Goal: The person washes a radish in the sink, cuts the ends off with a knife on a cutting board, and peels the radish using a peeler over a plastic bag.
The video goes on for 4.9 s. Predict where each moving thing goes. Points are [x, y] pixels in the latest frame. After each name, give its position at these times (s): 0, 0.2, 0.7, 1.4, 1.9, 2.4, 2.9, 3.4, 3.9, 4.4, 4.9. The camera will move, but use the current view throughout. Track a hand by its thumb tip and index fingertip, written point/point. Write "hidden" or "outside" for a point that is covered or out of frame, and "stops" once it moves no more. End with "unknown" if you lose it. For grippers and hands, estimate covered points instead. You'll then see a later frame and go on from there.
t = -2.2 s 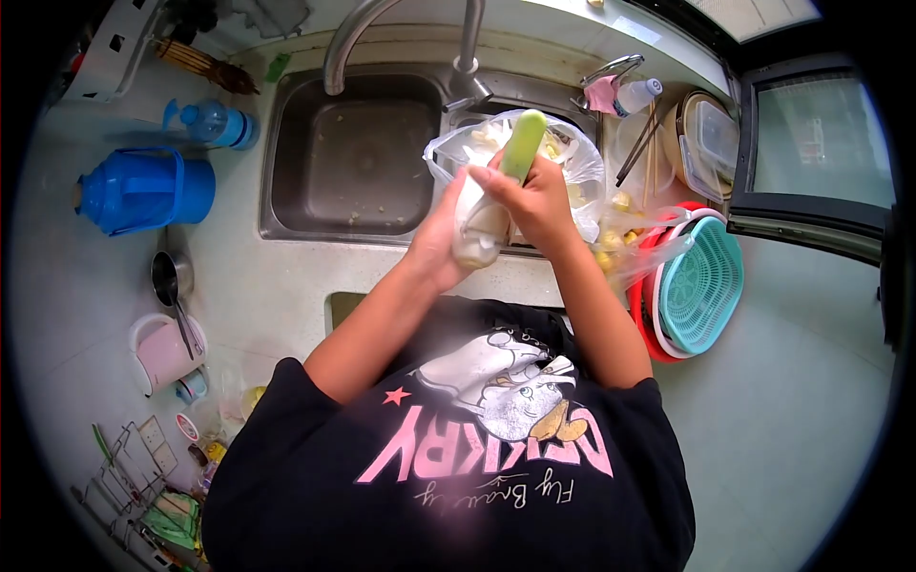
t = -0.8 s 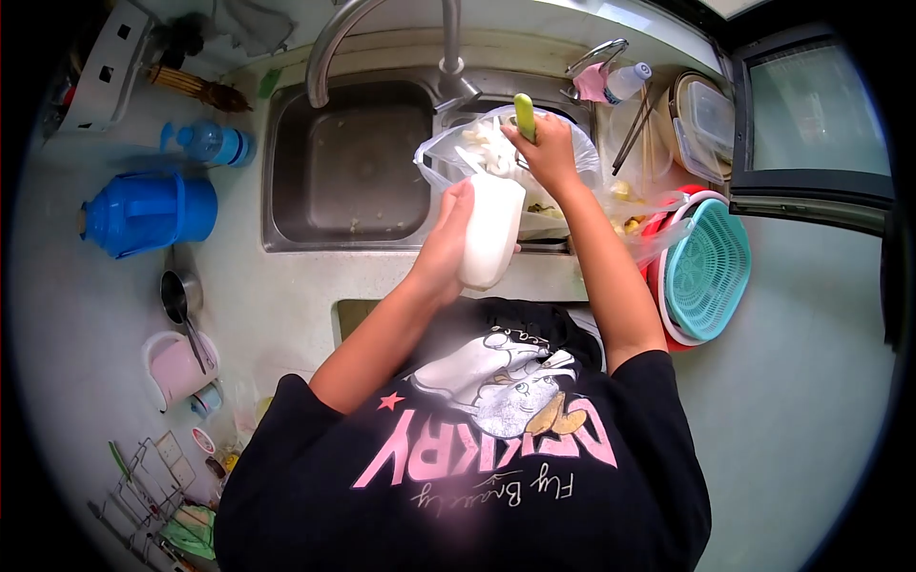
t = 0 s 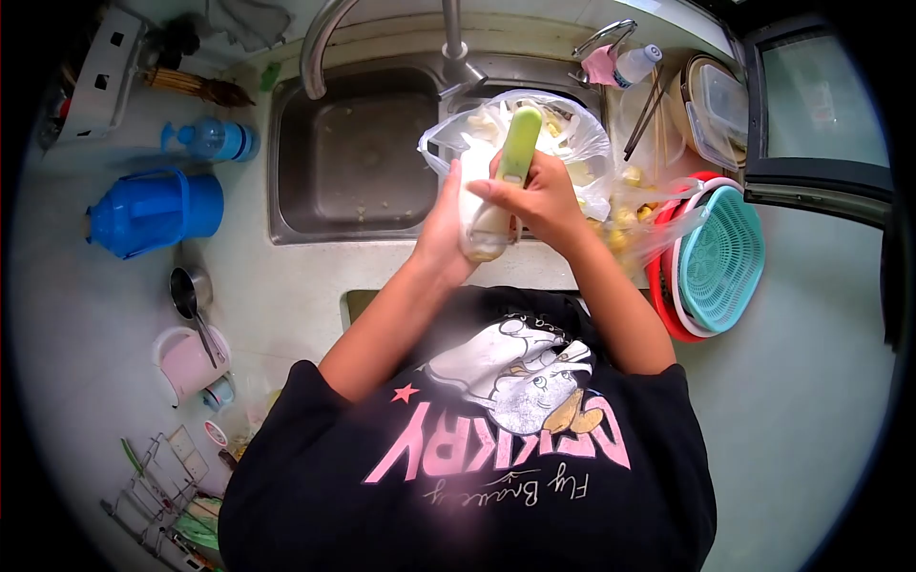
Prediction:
white radish: [481, 210] [485, 214] [488, 178] [501, 236] [496, 239] [491, 224] [488, 223] [484, 226] [496, 214] [498, 216] [487, 222]
green-handled peeler: [514, 163] [537, 117] [568, 149] [553, 128] [538, 136] [538, 151] [541, 129] [537, 135] [549, 140] [567, 144] [554, 135]
left hand: [454, 164]/[503, 167] [458, 170]/[507, 181] [461, 179]/[468, 141] [494, 223]/[526, 224] [525, 244]/[518, 216] [515, 252]/[502, 192] [513, 237]/[503, 196] [507, 247]/[494, 198] [513, 237]/[492, 193] [516, 239]/[496, 189] [510, 240]/[487, 194]
right hand: [480, 181]/[497, 174] [510, 112]/[514, 121] [574, 135]/[554, 143] [552, 105]/[540, 125] [519, 120]/[516, 136] [535, 128]/[522, 146] [535, 97]/[518, 132] [523, 118]/[507, 143] [548, 110]/[529, 137] [560, 120]/[544, 143] [544, 109]/[528, 132]

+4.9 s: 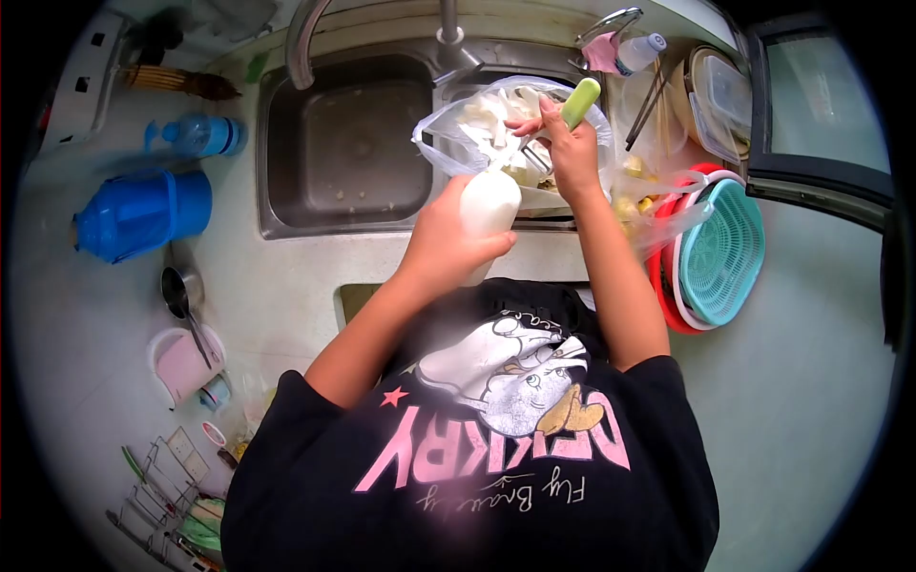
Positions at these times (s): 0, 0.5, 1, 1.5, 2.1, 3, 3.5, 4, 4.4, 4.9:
green-handled peeler: [557, 126] [554, 127] [547, 122] [556, 111] [536, 121] [542, 125] [536, 130] [567, 114] stops
left hand: [511, 236]/[486, 187] [518, 237]/[506, 190] [519, 224]/[517, 198] [490, 188]/[500, 194] [521, 242]/[516, 194] [514, 234]/[500, 186] [515, 215]/[512, 189] [502, 194]/[500, 181] [524, 231]/[515, 181] [507, 206]/[496, 169]
right hand: [546, 98]/[529, 121] [539, 97]/[526, 122] [532, 92]/[514, 124] [532, 107]/[530, 76] [517, 114]/[519, 112] [519, 107]/[518, 114] [530, 96]/[513, 115] [561, 83]/[544, 89] [553, 84]/[539, 102] [573, 85]/[549, 96]

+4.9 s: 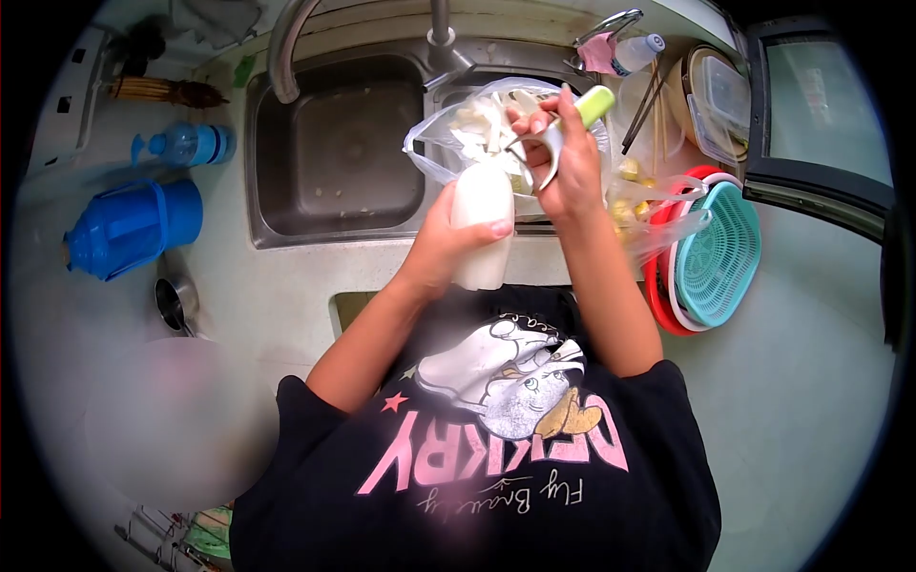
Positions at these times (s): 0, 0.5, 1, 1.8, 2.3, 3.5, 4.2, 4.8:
white radish: [482, 226] [483, 234] [490, 232] [496, 259] [478, 225] [496, 242] [496, 231] [491, 215]
green-handled peeler: [561, 127] [575, 132] [537, 138] [566, 137] [550, 132] [552, 138] [552, 143] [539, 141]
left hand: [503, 224]/[490, 181] [486, 233]/[491, 189] [523, 232]/[505, 197] [520, 278]/[525, 227] [487, 201]/[494, 200] [526, 259]/[516, 211] [511, 266]/[503, 206] [503, 249]/[493, 189]
right hand: [572, 95]/[546, 106] [566, 100]/[553, 113] [533, 100]/[513, 127] [552, 110]/[542, 134] [555, 99]/[532, 114] [547, 103]/[527, 120] [544, 107]/[525, 135] [530, 109]/[514, 135]

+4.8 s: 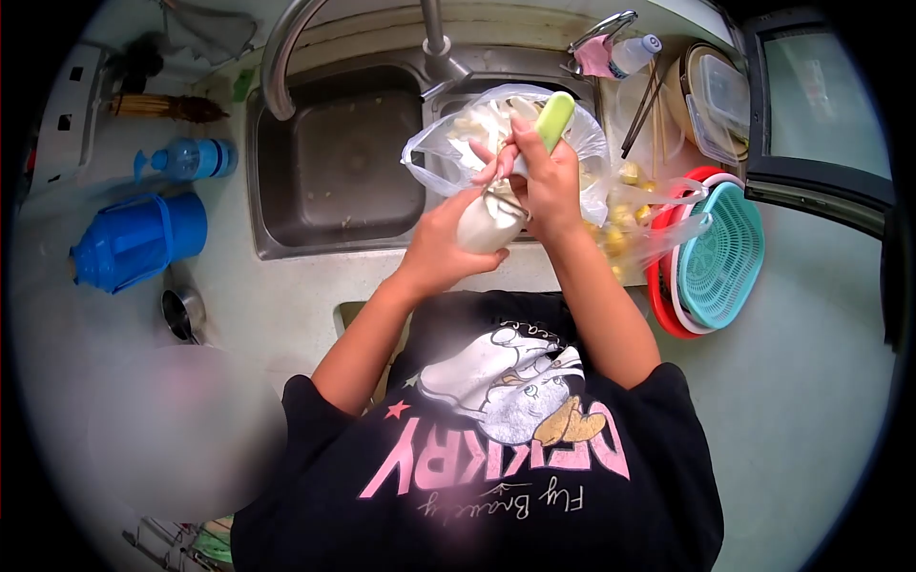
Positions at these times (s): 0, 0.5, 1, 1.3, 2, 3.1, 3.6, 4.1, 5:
white radish: [488, 226] [494, 216] [490, 222] [496, 219] [492, 218] [494, 209] [474, 229] [481, 252] [487, 258]
green-handled peeler: [534, 152] [557, 156] [574, 143] [548, 149] [554, 158] [576, 139] [552, 139] [608, 140] [535, 145]
left hand: [501, 260]/[490, 200] [504, 240]/[491, 183] [502, 244]/[489, 190] [513, 239]/[497, 182] [511, 237]/[491, 186] [510, 231]/[489, 177] [496, 241]/[472, 192] [513, 245]/[467, 209] [487, 234]/[516, 225]
right hand: [523, 120]/[509, 147] [557, 119]/[536, 146] [581, 109]/[563, 131] [546, 112]/[525, 139] [563, 123]/[539, 152] [593, 106]/[566, 129] [551, 112]/[534, 140] [619, 111]/[600, 113] [530, 111]/[510, 136]

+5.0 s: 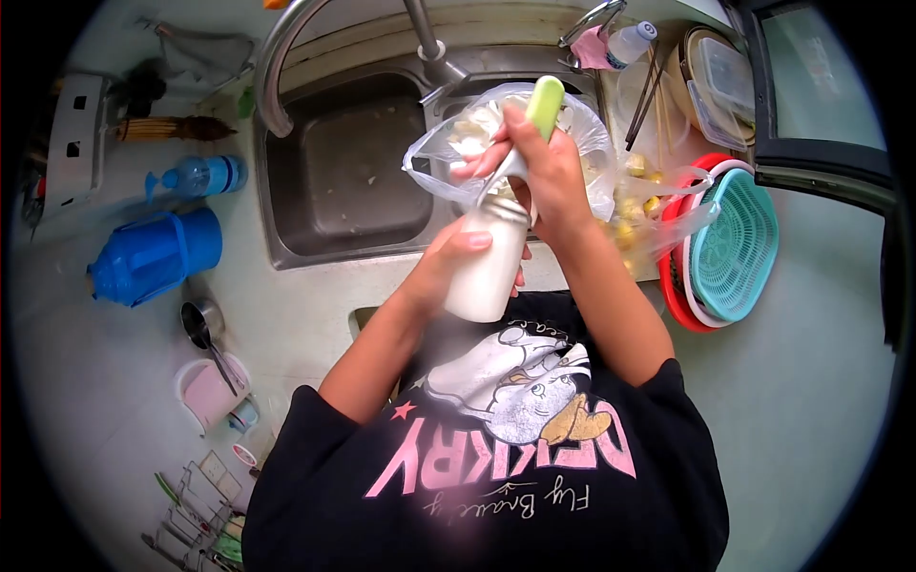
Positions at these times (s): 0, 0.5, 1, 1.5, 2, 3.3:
white radish: [487, 260] [491, 248] [492, 226] [493, 209] [492, 207] [511, 258]
green-handled peeler: [525, 144] [550, 126] [534, 135] [548, 129] [559, 141] [555, 156]
left hand: [482, 236]/[516, 225] [501, 239]/[507, 210] [516, 232]/[486, 205] [518, 231]/[478, 190] [496, 226]/[473, 180] [520, 256]/[529, 225]
right hand: [517, 110]/[500, 136] [543, 97]/[528, 118] [524, 104]/[510, 124] [546, 97]/[523, 109] [559, 110]/[538, 120] [528, 140]/[526, 138]

